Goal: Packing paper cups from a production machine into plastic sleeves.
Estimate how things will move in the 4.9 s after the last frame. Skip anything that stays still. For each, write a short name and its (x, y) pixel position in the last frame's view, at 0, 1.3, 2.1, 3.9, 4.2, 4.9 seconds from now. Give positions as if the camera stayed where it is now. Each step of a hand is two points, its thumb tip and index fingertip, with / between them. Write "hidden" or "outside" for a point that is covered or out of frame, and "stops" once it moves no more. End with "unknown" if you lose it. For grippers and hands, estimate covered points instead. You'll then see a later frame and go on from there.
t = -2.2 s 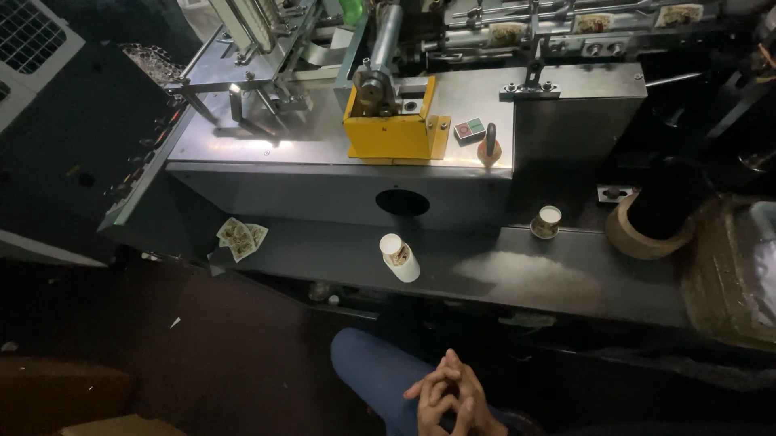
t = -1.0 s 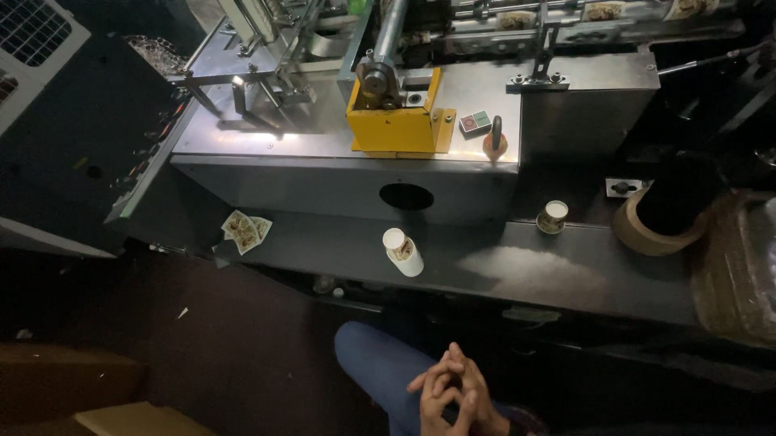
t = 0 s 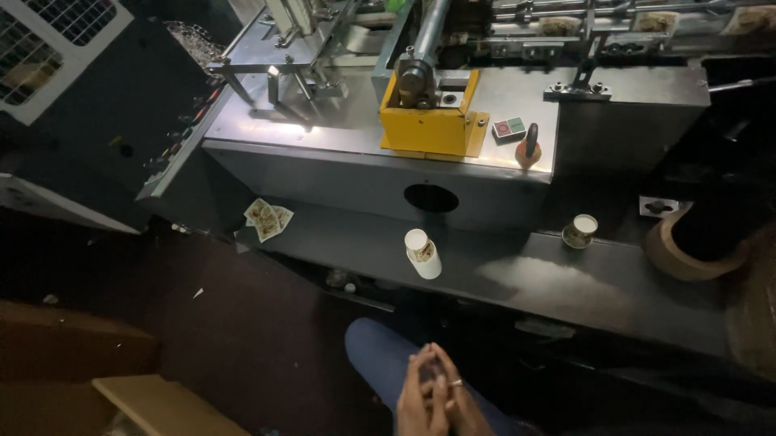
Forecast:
left hand: (436, 373)/(427, 350) (434, 317)/(437, 311) (443, 317)/(446, 311) (454, 320)/(464, 316) (450, 315)/(462, 311) (441, 333)/(463, 332)
right hand: (449, 394)/(438, 346) (441, 379)/(437, 380) (458, 384)/(450, 370) outside unknown

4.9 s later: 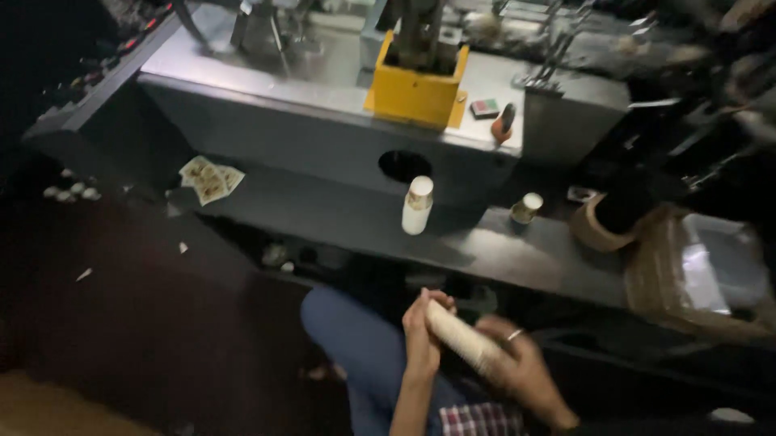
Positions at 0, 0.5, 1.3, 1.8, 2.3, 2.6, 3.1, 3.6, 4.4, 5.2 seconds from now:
tall stack of paper cups: (466, 340) (458, 297) (458, 289) (473, 295) (462, 302) (474, 284) (466, 287) (472, 284) (488, 241) (448, 224)
left hand: (425, 296)/(443, 296) (428, 306)/(458, 305) (430, 312)/(442, 293) (449, 322)/(424, 287) (425, 315)/(456, 317) (447, 319)/(442, 296) (422, 312)/(438, 292) (451, 319)/(444, 299) (429, 314)/(443, 305) (426, 311)/(440, 302)
right hand: (487, 355)/(490, 320) (443, 320)/(457, 297) (445, 328)/(457, 293) (448, 323)/(460, 296) (457, 334)/(461, 287) (455, 307)/(470, 271) (448, 316)/(457, 296) (454, 309)/(464, 283) (457, 271)/(466, 251) (457, 277)/(467, 261)

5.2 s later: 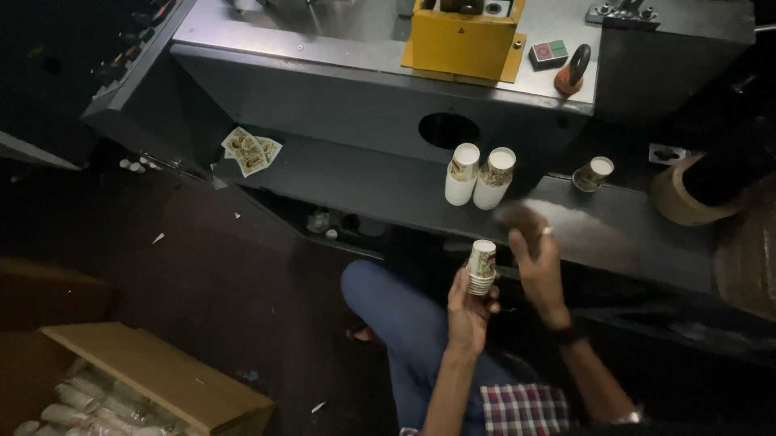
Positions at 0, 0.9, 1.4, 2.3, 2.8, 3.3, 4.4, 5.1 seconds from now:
short stack of paper cups: (481, 268) (581, 164) (597, 158) (615, 162) (604, 163) (632, 165) (593, 176) (587, 177)
left hand: (464, 272)/(480, 261) (480, 269)/(494, 256) (479, 269)/(493, 263) stops
right hand: (501, 236)/(514, 216) (560, 179)/(594, 152) (574, 169)/(612, 143) (585, 169)/(622, 142) (576, 171)/(607, 145) (598, 170)/(629, 154) (585, 183)/(598, 158) (574, 185)/(604, 146)

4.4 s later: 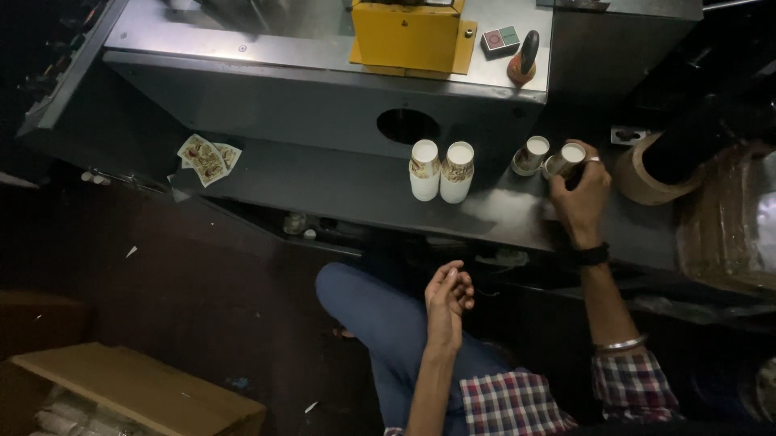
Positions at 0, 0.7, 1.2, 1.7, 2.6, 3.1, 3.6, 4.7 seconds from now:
printed paper cup: (530, 155) (530, 155) (530, 155) (530, 155) (530, 155) (530, 155) (530, 155) (545, 161)
right hand: (557, 171)/(568, 144) (546, 174)/(572, 132) (548, 166)/(574, 132) (551, 157)/(584, 128) (550, 168)/(573, 130) (540, 167)/(581, 127) (526, 174)/(551, 130) (536, 167)/(554, 151)

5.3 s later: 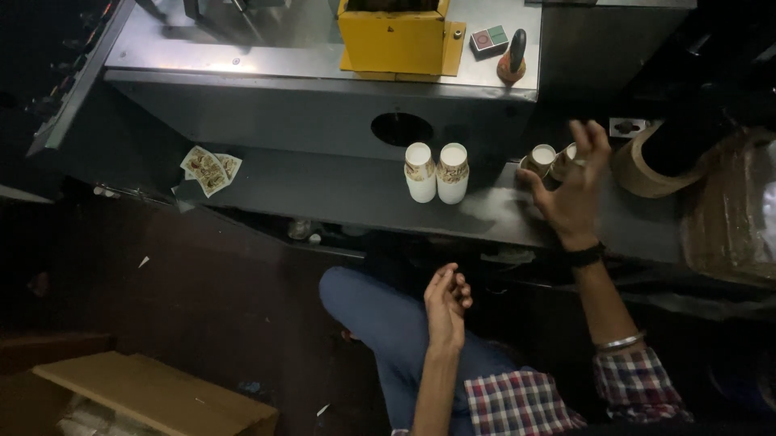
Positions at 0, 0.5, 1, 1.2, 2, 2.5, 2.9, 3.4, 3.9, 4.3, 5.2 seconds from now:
short stack of paper cups: (566, 160) (565, 157) (563, 151) (563, 151) (563, 149) (578, 147) (577, 146) (579, 145) (578, 147) (582, 146) (562, 150)
printed paper cup: (536, 163) (531, 166) (532, 162) (532, 163) (532, 165) (543, 161) (537, 166) (537, 168) (535, 171) (532, 161) (521, 170)
right hand: (517, 173)/(559, 134) (518, 173)/(540, 147) (518, 174)/(542, 152) (516, 177)/(543, 151) (519, 179)/(545, 152) (524, 177)/(547, 146) (526, 181)/(547, 147) (535, 182)/(549, 149) (540, 182)/(549, 148) (544, 178)/(552, 147) (529, 179)/(534, 159)

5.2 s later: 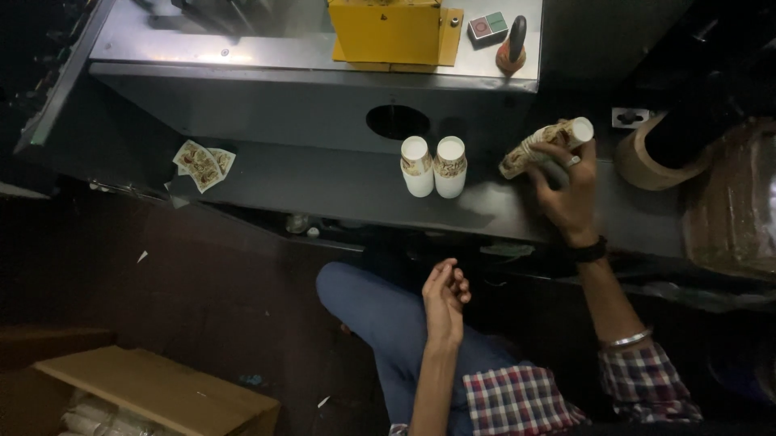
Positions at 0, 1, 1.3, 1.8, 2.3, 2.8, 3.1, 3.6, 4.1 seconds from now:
short stack of paper cups: (563, 137) (551, 118) (552, 120) (552, 124) (550, 128) (550, 126) (560, 124) (572, 124) (548, 123)
printed paper cup: (519, 160) (527, 140) (527, 140) (527, 140) (527, 140) (527, 140) (527, 140) (527, 140) hidden
right hand: (528, 168)/(533, 146) (521, 153)/(526, 121) (523, 159)/(521, 133) (520, 157)/(518, 138) (542, 159)/(518, 143) (542, 159)/(518, 140) (548, 159)/(529, 135) (546, 145)/(535, 132) (524, 152)/(526, 135)

